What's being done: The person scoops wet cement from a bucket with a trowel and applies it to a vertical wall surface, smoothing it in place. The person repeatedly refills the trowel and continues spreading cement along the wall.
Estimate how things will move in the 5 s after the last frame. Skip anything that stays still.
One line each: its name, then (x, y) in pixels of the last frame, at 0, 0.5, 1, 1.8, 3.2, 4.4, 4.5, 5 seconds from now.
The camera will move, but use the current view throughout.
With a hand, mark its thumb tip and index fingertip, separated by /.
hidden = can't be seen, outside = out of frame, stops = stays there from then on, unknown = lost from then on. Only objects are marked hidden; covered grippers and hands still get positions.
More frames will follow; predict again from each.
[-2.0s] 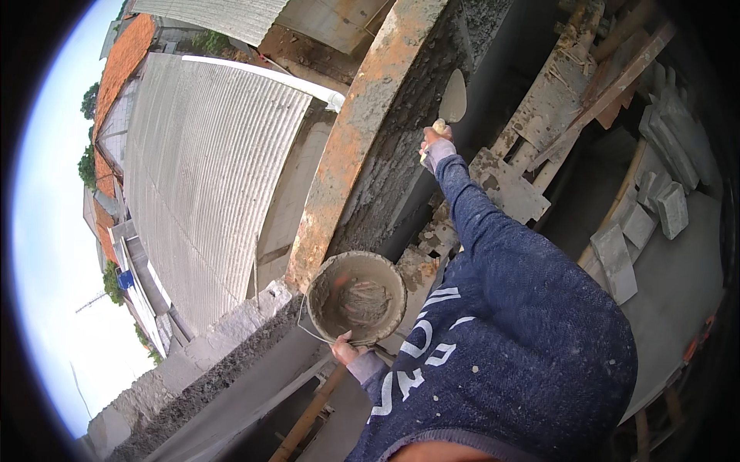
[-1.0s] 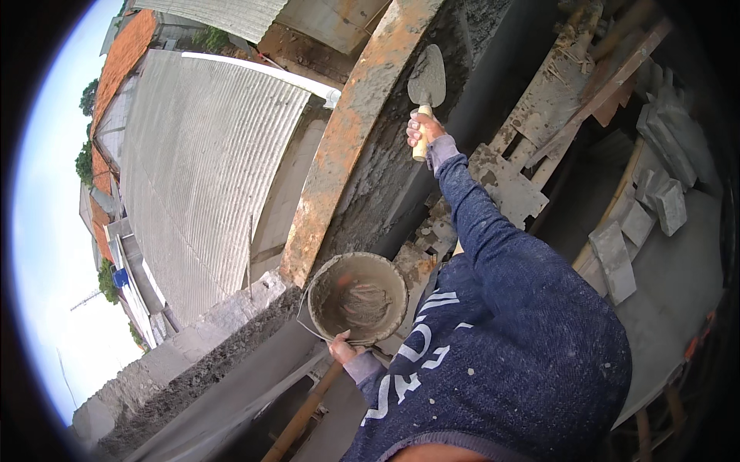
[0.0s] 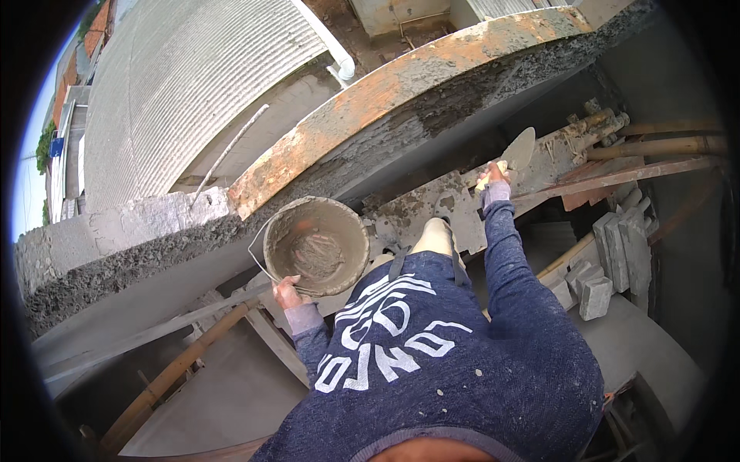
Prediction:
round cement bucket with wire handle: (316, 246) (295, 252) (276, 262) (247, 285) (269, 259) (288, 238) (283, 249) (296, 261)
steel trowel with wooden handle: (512, 157) (441, 177) (348, 207) (301, 248) (299, 229) (521, 180) (554, 196) (528, 83)
left hand: (299, 286)/(289, 274) (284, 282)/(272, 266) (274, 289)/(258, 273) (252, 303)/(229, 286) (255, 284)/(237, 264) (267, 256)/(250, 243) (263, 266)/(246, 259) (275, 288)/(272, 285)
right hand: (489, 162)/(492, 166) (476, 288)/(485, 287) (389, 235)/(375, 210) (339, 246)/(314, 239) (341, 268)/(331, 244) (492, 212)/(493, 207) (524, 202)/(526, 202) (490, 96)/(501, 99)

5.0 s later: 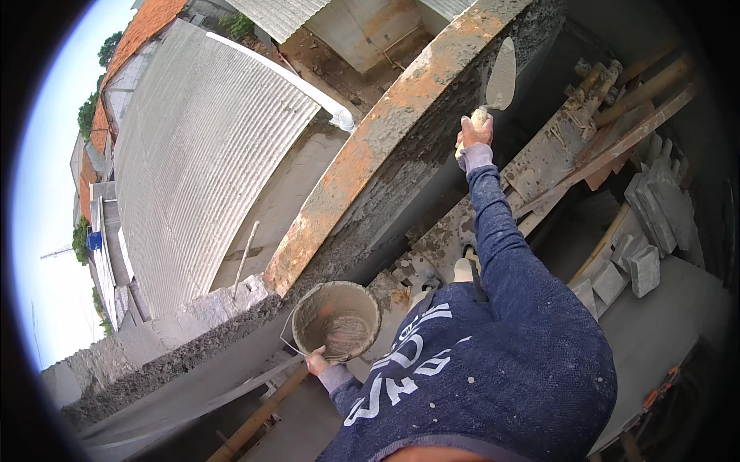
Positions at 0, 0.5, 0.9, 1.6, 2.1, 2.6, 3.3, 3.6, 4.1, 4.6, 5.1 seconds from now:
round cement bucket with wire handle: (335, 321) (378, 339) (437, 357) (442, 350) (427, 350) (403, 351) (401, 353) (412, 354) (435, 353) (435, 360) (452, 350)
steel trowel with wooden handle: (496, 90) (512, 228) (492, 207) (256, 245) (254, 237) (225, 200) (215, 202) (240, 211) (209, 182) (208, 183) (210, 164)
left hand: (320, 347)/(318, 345) (380, 358)/(379, 359) (436, 376)/(436, 377) (450, 370)/(449, 370) (436, 372)/(437, 369) (404, 359)/(405, 358) (404, 365)/(406, 365) (420, 370)/(419, 372) (447, 366)/(450, 365) (446, 372)/(448, 371) (466, 363)/(470, 361)
right hand: (463, 121)/(476, 117) (516, 249)/(521, 252) (510, 228)/(518, 227) (297, 277)/(287, 258) (295, 259)/(288, 240) (248, 222)/(242, 204) (248, 230)/(245, 199) (243, 226)/(243, 202) (248, 200)/(248, 178) (248, 200)/(249, 177) (252, 182)/(251, 156)

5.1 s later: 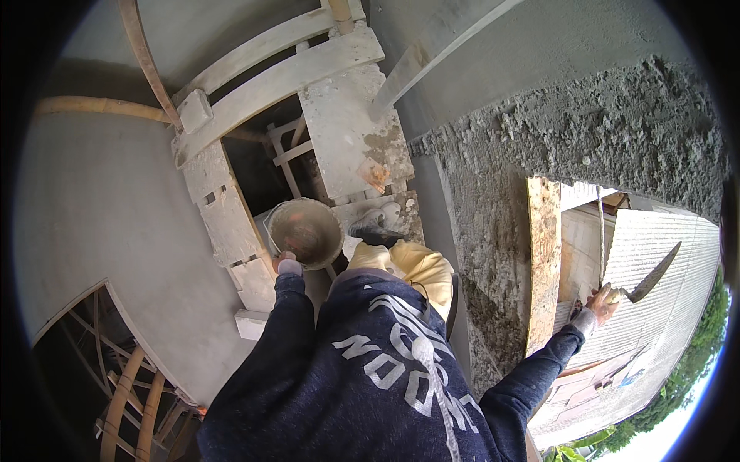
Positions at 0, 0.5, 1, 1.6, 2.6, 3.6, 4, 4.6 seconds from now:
round cement bucket with wire handle: (305, 234) (318, 241) (324, 228) (324, 216) (288, 240) (326, 121) (315, 82) (339, 61)
steel trowel with wooden handle: (642, 285) (646, 285) (647, 275) (639, 267) (619, 256) (345, 113) (330, 91) (349, 70)
left hand: (287, 251)/(287, 253) (299, 254)/(292, 258) (307, 241)/(296, 245) (308, 226)/(301, 230) (296, 264)/(292, 263) (307, 134)/(283, 132) (295, 98)/(276, 102) (323, 71)/(313, 73)
right hand: (607, 284)/(612, 296) (611, 280)/(613, 291) (613, 273)/(618, 286) (610, 272)/(616, 280) (606, 257)/(615, 264) (359, 134)/(368, 115) (353, 86)/(365, 70) (354, 160)/(369, 156)

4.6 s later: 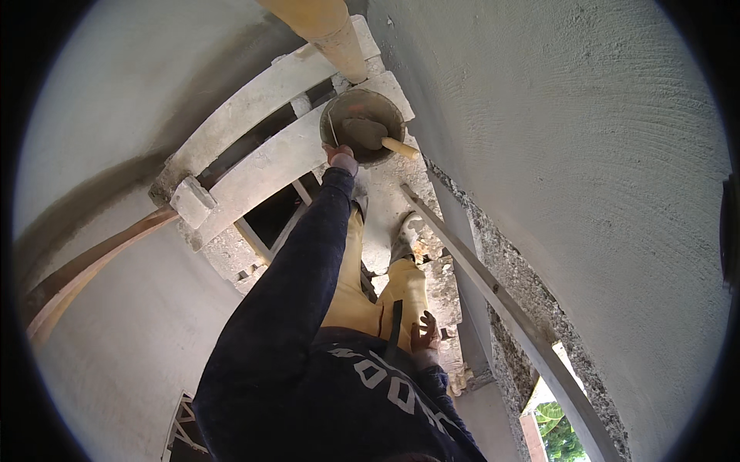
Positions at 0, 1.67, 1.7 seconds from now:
round cement bucket with wire handle: (362, 127) (322, 379) (322, 379)
steel trowel with wooden handle: (376, 137) (335, 375) (335, 375)
left hand: (346, 148)/(330, 146) (270, 405)/(261, 336) (286, 390)/(283, 321)
right hand: (415, 324)/(427, 312) (375, 304)/(363, 283) (363, 307)/(349, 288)

